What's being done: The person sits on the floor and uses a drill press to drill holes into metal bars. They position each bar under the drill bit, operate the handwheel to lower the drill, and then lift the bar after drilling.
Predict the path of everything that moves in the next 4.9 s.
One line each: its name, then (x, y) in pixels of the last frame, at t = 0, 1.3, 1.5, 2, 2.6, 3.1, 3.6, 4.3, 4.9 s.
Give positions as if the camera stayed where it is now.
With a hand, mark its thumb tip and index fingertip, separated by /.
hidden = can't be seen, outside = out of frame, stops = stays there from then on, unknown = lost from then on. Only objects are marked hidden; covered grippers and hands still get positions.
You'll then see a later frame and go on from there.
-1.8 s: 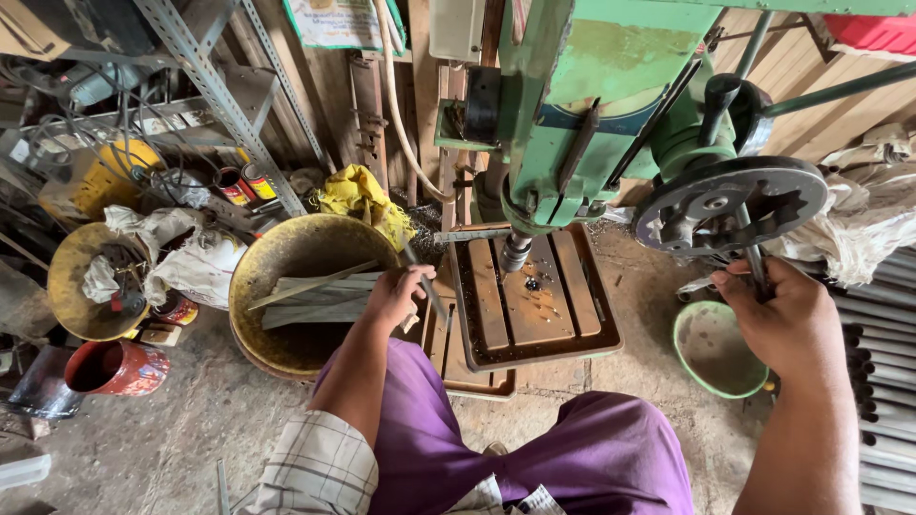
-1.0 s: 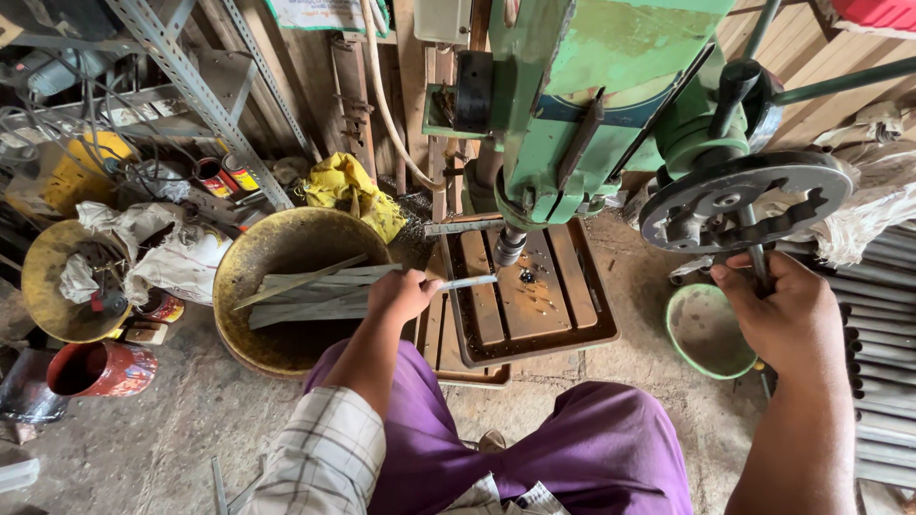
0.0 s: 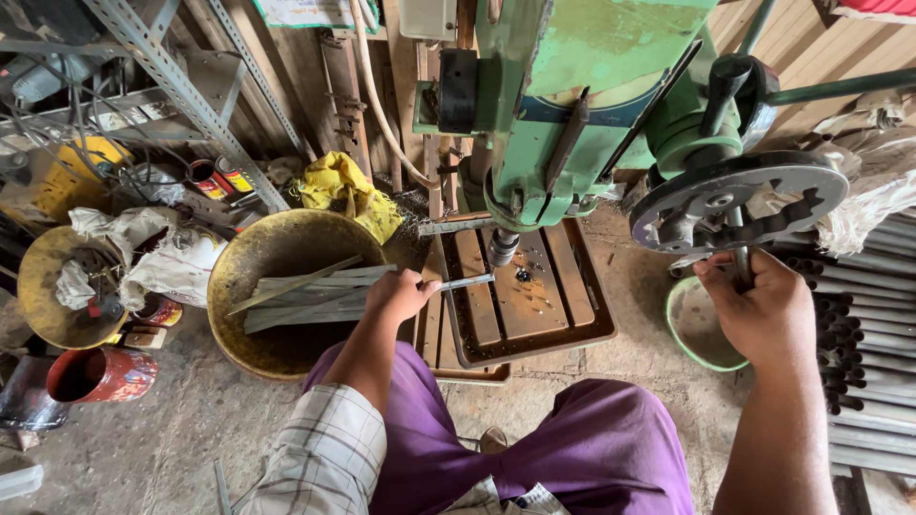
drill press feed handwheel with levers: (737, 202) (726, 202) (719, 202) (710, 200) (745, 208) (739, 200) (725, 183) (761, 204) (716, 206)
flat gray metal bar: (421, 289) (422, 289) (422, 288) (424, 286) (424, 291) (398, 297) hidden hidden hidden
left hand: (441, 284)/(420, 285) (441, 284)/(418, 281) (442, 283)/(420, 285) (441, 281)/(420, 293) (443, 287)/(426, 282) (418, 291)/(404, 300) (214, 500)/(199, 514) (324, 313)/(326, 285) (350, 296)/(359, 293)
right hand: (700, 268)/(716, 269) (693, 242)/(693, 247) (690, 240)/(695, 242) (688, 236)/(691, 236) (686, 246)/(684, 242) (758, 262)/(759, 252) (754, 242)/(743, 255) (762, 251)/(755, 264) (741, 255)/(746, 263)

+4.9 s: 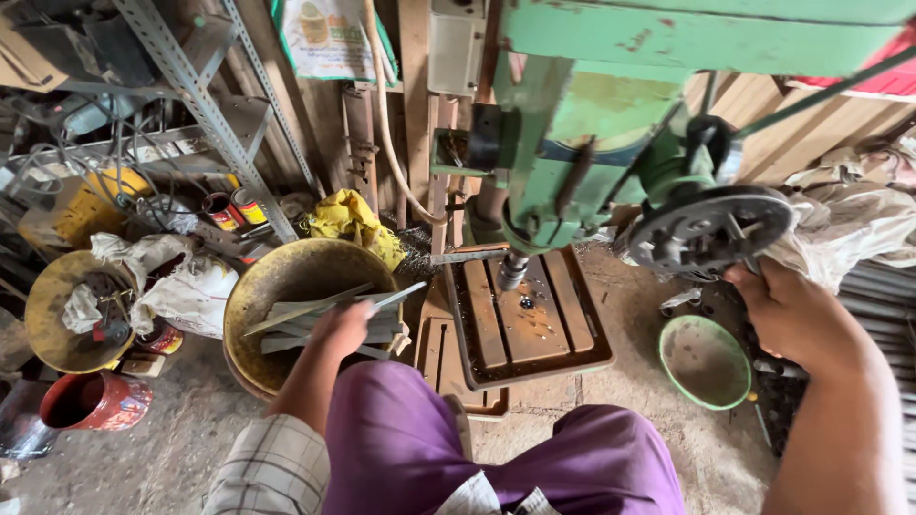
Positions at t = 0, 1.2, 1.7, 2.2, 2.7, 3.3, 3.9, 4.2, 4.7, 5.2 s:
drill press feed handwheel with levers: (710, 229) (711, 231) (707, 229) (699, 224) (699, 224) (694, 222) (698, 231) (698, 220) (692, 205) (697, 209)
flat gray metal bar: (366, 309) (431, 307) (430, 307) (432, 306) (431, 305) (432, 305) (433, 309) (433, 318) (402, 287) (413, 268)
left hand: (364, 314)/(372, 311) (449, 302)/(446, 303) (449, 302)/(446, 304) (450, 302)/(442, 302) (451, 301)/(441, 299) (451, 300)/(442, 299) (454, 306)/(443, 304) (456, 317)/(444, 318) (405, 297)/(409, 296) (409, 286)/(413, 282)
right hand: (735, 273)/(739, 281) (709, 274)/(715, 272) (683, 267)/(687, 266) (685, 266)/(686, 260) (684, 261)/(685, 259) (679, 257)/(683, 254) (667, 260)/(673, 249) (697, 283)/(709, 290) (695, 275)/(715, 283) (686, 272)/(699, 275)

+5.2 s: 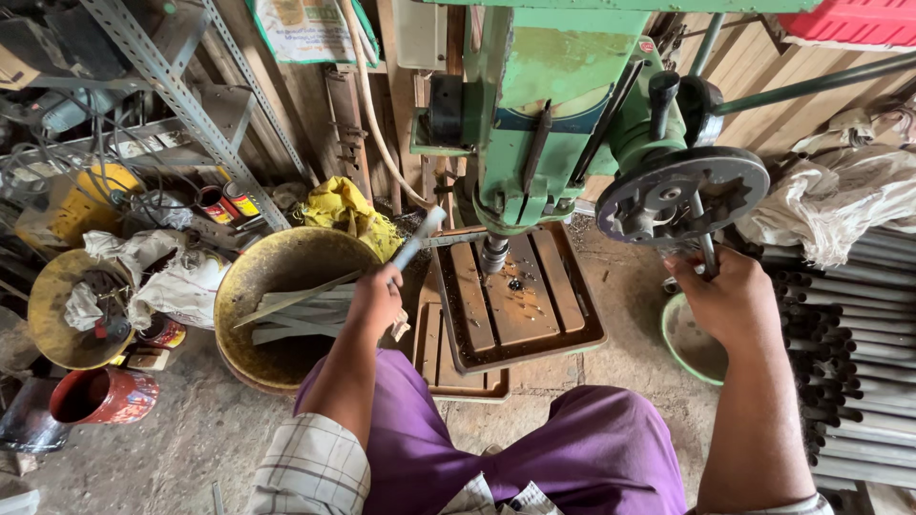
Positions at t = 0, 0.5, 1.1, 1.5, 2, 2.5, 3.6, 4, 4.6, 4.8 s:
drill press feed handwheel with levers: (681, 196) (683, 202) (684, 204) (689, 207) (687, 208) (688, 205) (699, 208) (712, 212) (690, 212) (696, 206)
flat gray metal bar: (396, 265) (410, 303) (411, 303) (410, 303) (412, 304) (411, 303) (411, 303) (410, 300) (393, 313) (294, 354)
left hand: (393, 283)/(398, 279) (428, 299)/(429, 297) (429, 297)/(433, 293) (429, 296)/(434, 293) (429, 298)/(436, 296) (431, 297)/(436, 294) (427, 296)/(435, 297) (423, 297)/(434, 299) (411, 309)/(413, 308) (345, 333)/(342, 330)
right hand: (670, 263)/(685, 266) (665, 266)/(682, 269) (662, 267)/(680, 271) (661, 267)/(680, 273) (658, 251)/(668, 254) (667, 251)/(671, 254) (664, 248)/(667, 250) (661, 252)/(660, 264) (698, 282)/(720, 299) (684, 284)/(705, 296)

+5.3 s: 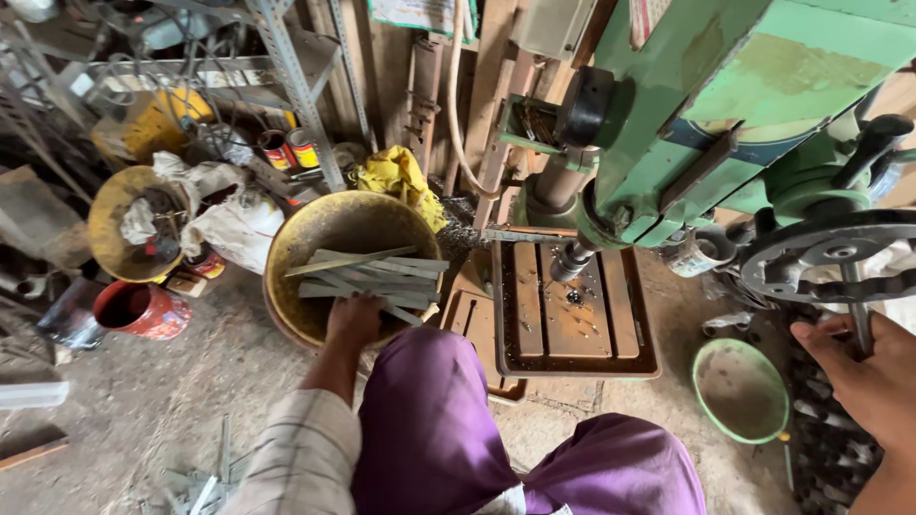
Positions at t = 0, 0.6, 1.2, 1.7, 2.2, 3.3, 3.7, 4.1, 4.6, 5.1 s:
drill press feed handwheel with levers: (844, 257) (879, 263) (844, 254) (845, 254) (834, 255) (827, 250) (830, 251) (832, 255) (847, 260) (851, 247)
flat gray metal bar: hidden (462, 271) (486, 285) (487, 282) (486, 283) (483, 284) (484, 283) (484, 277) (488, 281) (482, 288)
left hand: (375, 316)/(381, 303) (483, 273)/(493, 271) (525, 283)/(510, 284) (527, 282)/(513, 283) (526, 282)/(510, 286) (520, 284)/(499, 278) (521, 285)/(499, 278) (521, 283)/(505, 279) (526, 285)/(506, 285) (508, 293)/(497, 290)
right hand: (800, 329)/(818, 347) (826, 329)/(840, 344) (800, 320)/(821, 329) (796, 316)/(817, 328) (775, 303)/(790, 314) (784, 288)/(785, 298) (785, 288)/(785, 289) (778, 289)/(775, 292) (787, 306)/(797, 318) (828, 324)/(850, 320)

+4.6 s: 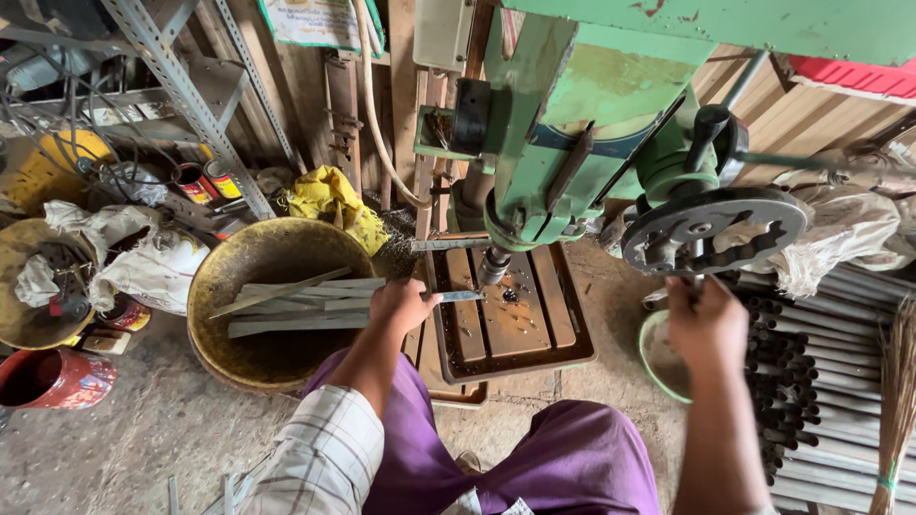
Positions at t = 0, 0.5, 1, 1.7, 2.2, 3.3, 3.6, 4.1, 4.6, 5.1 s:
drill press feed handwheel with levers: (713, 230) (704, 220) (692, 217) (698, 224) (705, 226) stops
flat gray metal bar: (404, 300) (403, 307) (400, 281) (402, 308) (406, 299) stops
left hand: (441, 298)/(424, 302) (429, 309)/(420, 307) (408, 280)/(416, 274) (423, 299)/(410, 308) (428, 293)/(421, 294) (429, 294)/(421, 294) (428, 294)/(421, 295) (433, 300)/(426, 295) stops
right hand: (672, 281)/(684, 290) (696, 294)/(716, 287) (692, 290)/(709, 289) (688, 291)/(705, 293) (675, 282)/(691, 292) (678, 274)/(679, 279) (671, 269)/(675, 284) (669, 267)/(669, 277) (662, 259)/(667, 268) (666, 268)/(664, 275)

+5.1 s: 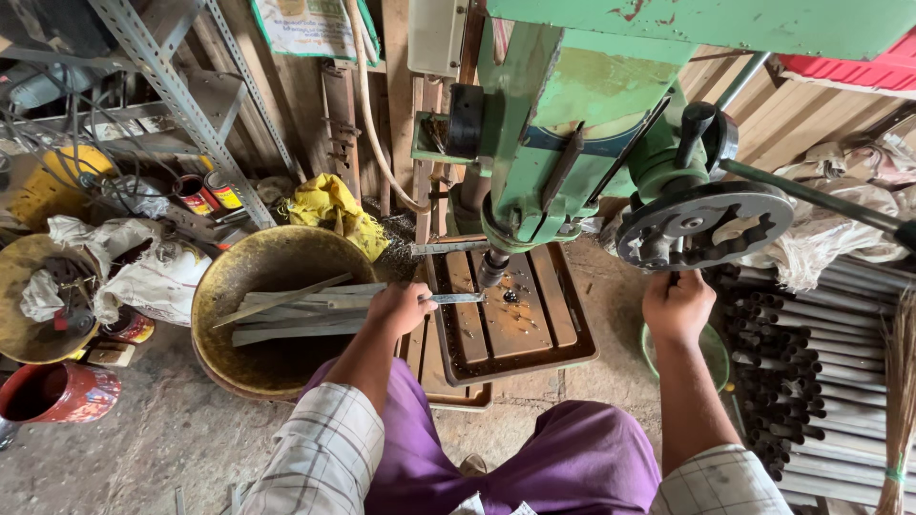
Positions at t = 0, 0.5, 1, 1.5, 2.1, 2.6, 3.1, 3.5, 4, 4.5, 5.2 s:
drill press feed handwheel with levers: (704, 226) (715, 229) (700, 227) (708, 222) (699, 226) (723, 253) (732, 227) (712, 231) (717, 237) (714, 234) (714, 229)
flat gray metal bar: hidden hidden hidden hidden hidden hidden (400, 306) (424, 322) (410, 319) (388, 291) (406, 299)
left hand: (436, 304)/(427, 301) (435, 305)/(427, 303) (437, 303)/(429, 302) (436, 309)/(426, 307) (222, 401)/(214, 396) (301, 330)/(303, 328) (425, 310)/(420, 313) (454, 326)/(428, 313) (433, 317)/(412, 321) (417, 278)/(397, 281) (438, 294)/(431, 293)
right hand: (667, 266)/(666, 273) (675, 278)/(683, 298) (699, 289)/(712, 298) (700, 289)/(713, 297) (689, 288)/(702, 300) (700, 302)/(717, 321) (692, 295)/(711, 301) (687, 295)/(708, 297) (689, 295)/(709, 297) (685, 294)/(704, 296) (673, 288)/(690, 290)

